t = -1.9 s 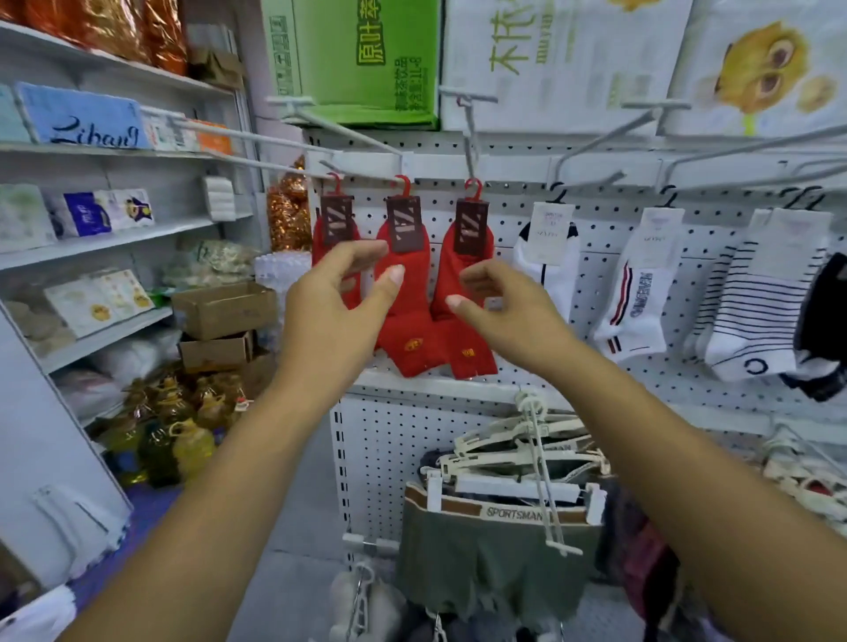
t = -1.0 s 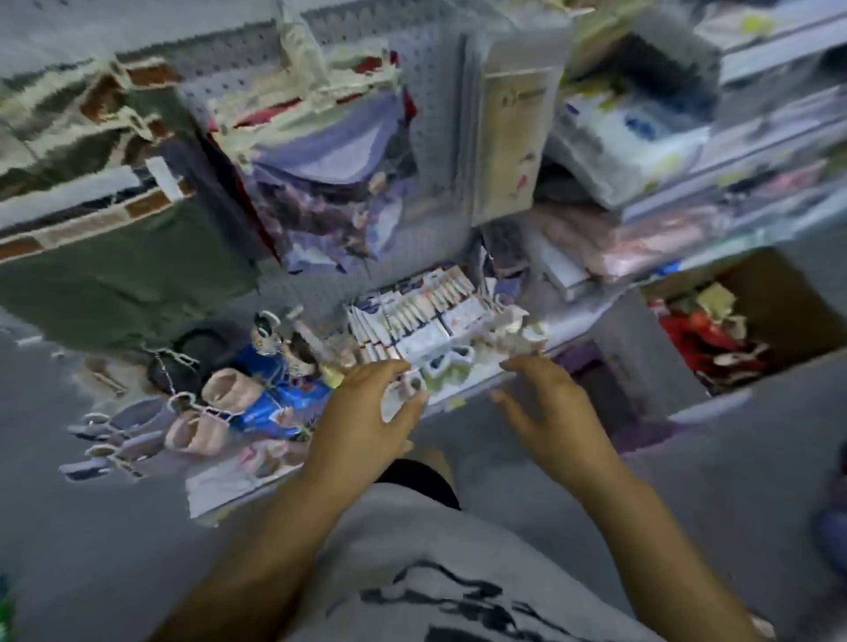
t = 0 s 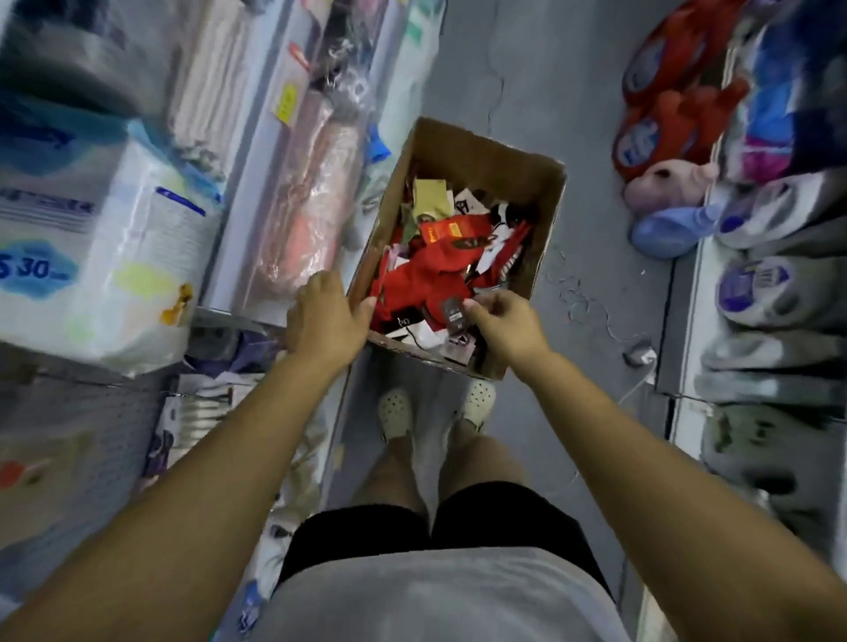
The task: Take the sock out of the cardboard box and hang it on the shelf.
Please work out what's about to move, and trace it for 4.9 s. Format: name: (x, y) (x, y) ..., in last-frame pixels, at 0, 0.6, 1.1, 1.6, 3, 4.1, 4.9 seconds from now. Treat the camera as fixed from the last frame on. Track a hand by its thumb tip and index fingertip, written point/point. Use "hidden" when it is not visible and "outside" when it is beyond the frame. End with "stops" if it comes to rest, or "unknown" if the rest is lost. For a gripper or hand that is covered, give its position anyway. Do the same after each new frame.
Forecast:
red sock with brown tag and small gold mark: (443, 259) (427, 270) (423, 269) (406, 277) (405, 301) outside outside
red sock with brown tag and gold tiger emblem: hidden hidden hidden hidden (480, 327) outside outside
left hand: (370, 298)/(336, 281) (374, 279)/(362, 273) (416, 256)/(409, 258) (393, 272)/(390, 273) (443, 311)/(432, 285) outside outside
right hand: (469, 302)/(472, 310) (448, 260)/(453, 265) (439, 266)/(427, 260) (476, 266)/(483, 266) (468, 405)/(472, 362) outside outside

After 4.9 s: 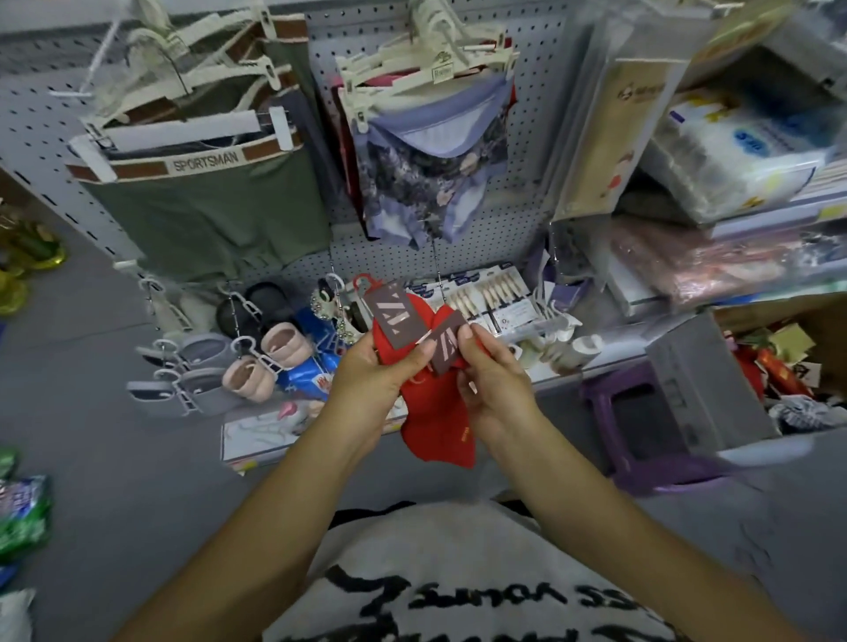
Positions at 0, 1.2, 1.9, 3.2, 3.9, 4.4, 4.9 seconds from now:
red sock with brown tag and small gold mark: (402, 342) (17, 80) outside outside outside outside outside
red sock with brown tag and gold tiger emblem: (443, 397) (209, 94) outside outside outside stops
left hand: (430, 341)/(422, 327) outside outside outside outside outside outside
right hand: (456, 332)/(464, 326) outside/(152, 1) outside outside outside outside outside

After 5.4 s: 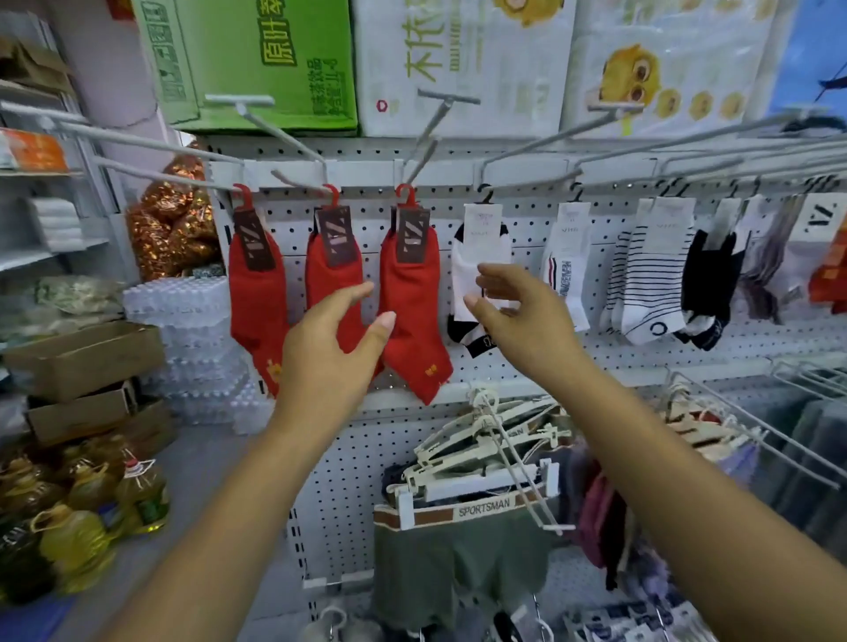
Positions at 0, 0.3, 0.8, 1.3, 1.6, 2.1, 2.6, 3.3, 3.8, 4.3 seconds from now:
left hand: (391, 312)/(376, 280) (562, 452)/(543, 409) outside outside outside outside outside outside outside outside
right hand: (469, 294)/(479, 267) (640, 468)/(632, 423) outside outside outside outside outside outside outside outside

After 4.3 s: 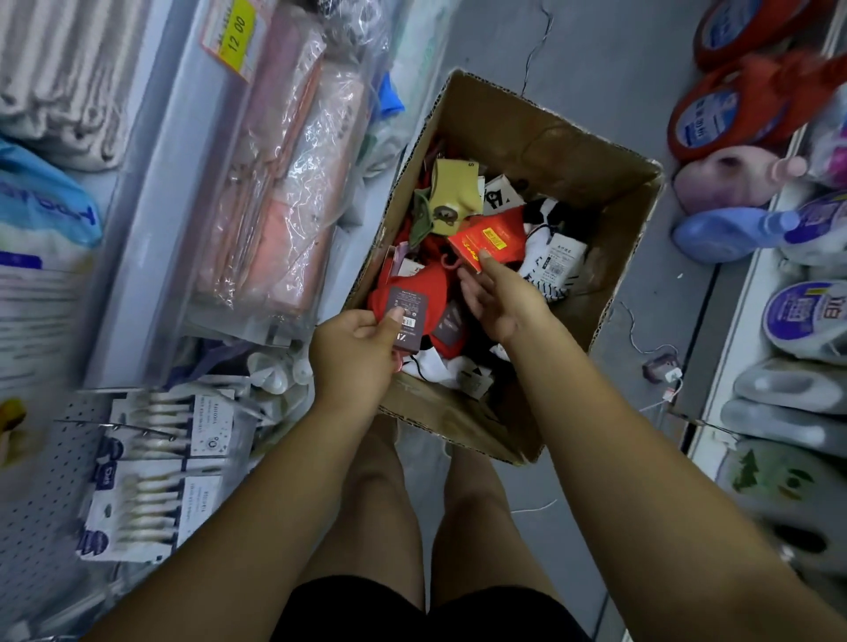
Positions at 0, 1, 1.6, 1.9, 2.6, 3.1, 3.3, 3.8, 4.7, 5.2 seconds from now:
long red sock with brown tag: (414, 304) outside hidden hidden hidden hidden hidden hidden hidden hidden
red sock with red and gold fortune tag: (490, 240) (570, 553) hidden hidden hidden hidden hidden hidden hidden hidden
left hand: (401, 307)/(394, 325) outside unknown
right hand: (477, 252)/(469, 260) outside/(570, 529) unknown

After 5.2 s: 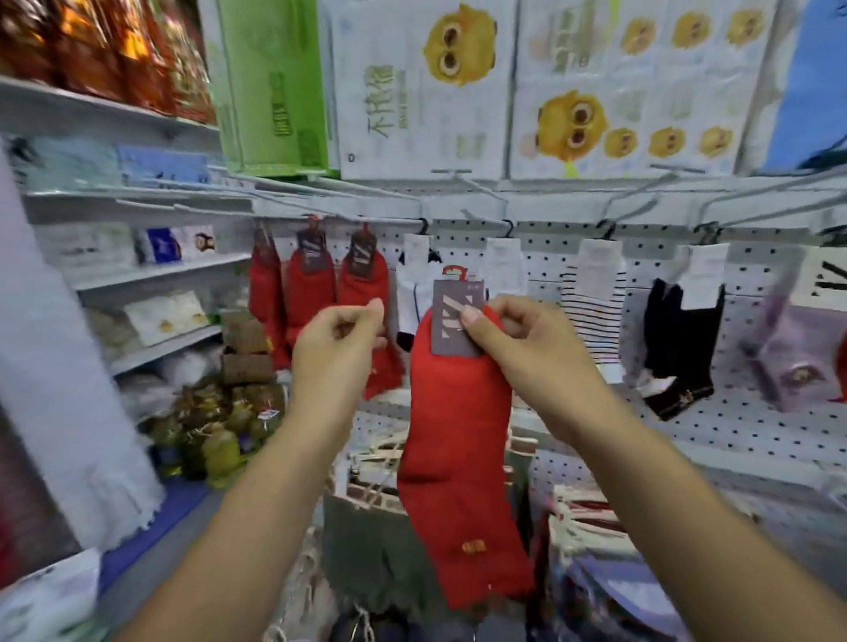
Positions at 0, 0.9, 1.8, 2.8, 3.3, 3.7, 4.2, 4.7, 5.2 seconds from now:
long red sock with brown tag: (459, 443) (326, 316) (332, 306) (427, 364) stops
left hand: (375, 298)/(381, 317) (307, 224)/(300, 220) (302, 214)/(303, 210) outside outside unknown
right hand: (466, 312)/(468, 334) (353, 243)/(362, 244) (367, 256)/(376, 247) outside unknown

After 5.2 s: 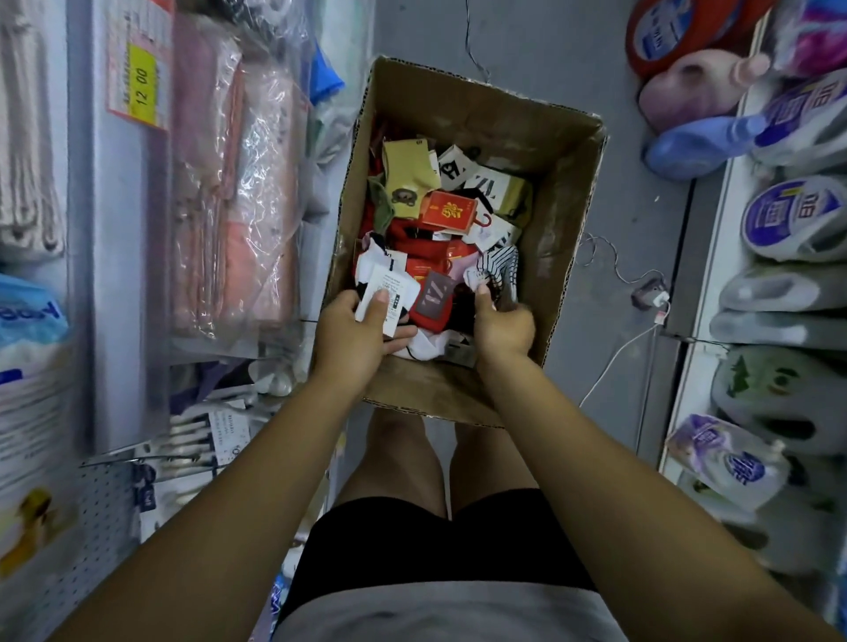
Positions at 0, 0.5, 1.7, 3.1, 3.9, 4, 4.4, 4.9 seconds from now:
white sock with black line and cuff: (386, 285) (392, 289) (403, 311) outside hidden hidden hidden hidden
white sock with thin black stripes: (499, 269) (498, 264) (520, 312) outside hidden hidden hidden hidden
left hand: (380, 293)/(386, 300) (387, 304)/(394, 305) (397, 320)/(393, 311) unknown
right hand: (482, 287)/(493, 307) (504, 268)/(494, 282) (616, 246)/(552, 281) unknown

